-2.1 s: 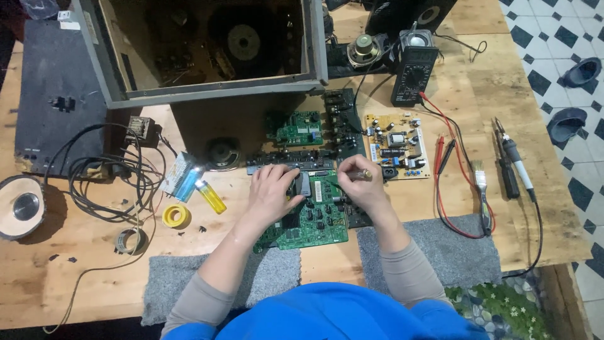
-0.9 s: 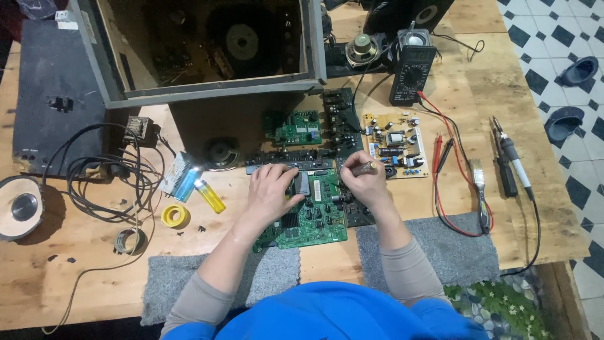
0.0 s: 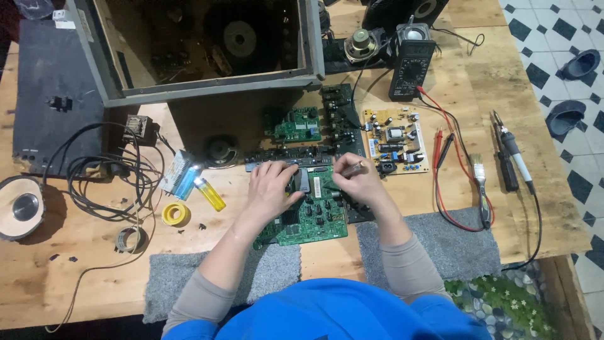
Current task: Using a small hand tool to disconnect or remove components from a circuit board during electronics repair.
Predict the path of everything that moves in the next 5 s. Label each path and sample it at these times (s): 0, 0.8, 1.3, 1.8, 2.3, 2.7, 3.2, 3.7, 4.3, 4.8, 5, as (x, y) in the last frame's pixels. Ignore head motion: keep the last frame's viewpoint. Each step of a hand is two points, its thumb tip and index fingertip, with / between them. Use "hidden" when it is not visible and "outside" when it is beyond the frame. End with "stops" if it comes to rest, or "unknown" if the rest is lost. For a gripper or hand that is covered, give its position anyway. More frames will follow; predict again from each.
small hand tool with brass-coloured cap: (351, 170) (345, 179) (346, 179) (347, 177) (352, 180) stops
right hand: (331, 177)/(333, 174) (327, 184)/(329, 184) (327, 180)/(329, 181) (330, 183)/(332, 184) (334, 186)/(336, 186) (338, 188)/(339, 187) stops

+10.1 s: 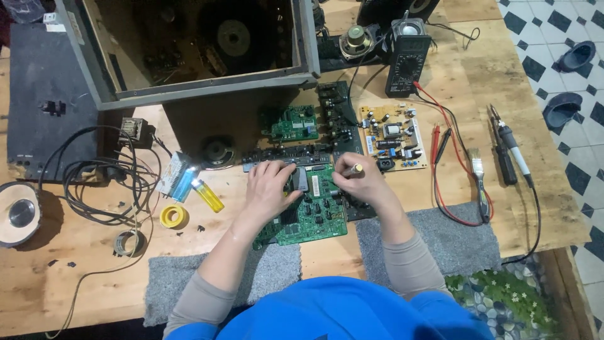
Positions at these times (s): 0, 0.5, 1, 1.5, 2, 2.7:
small hand tool with brass-coloured cap: (351, 171) (351, 172) (349, 175) (349, 176) (354, 173) (343, 182)

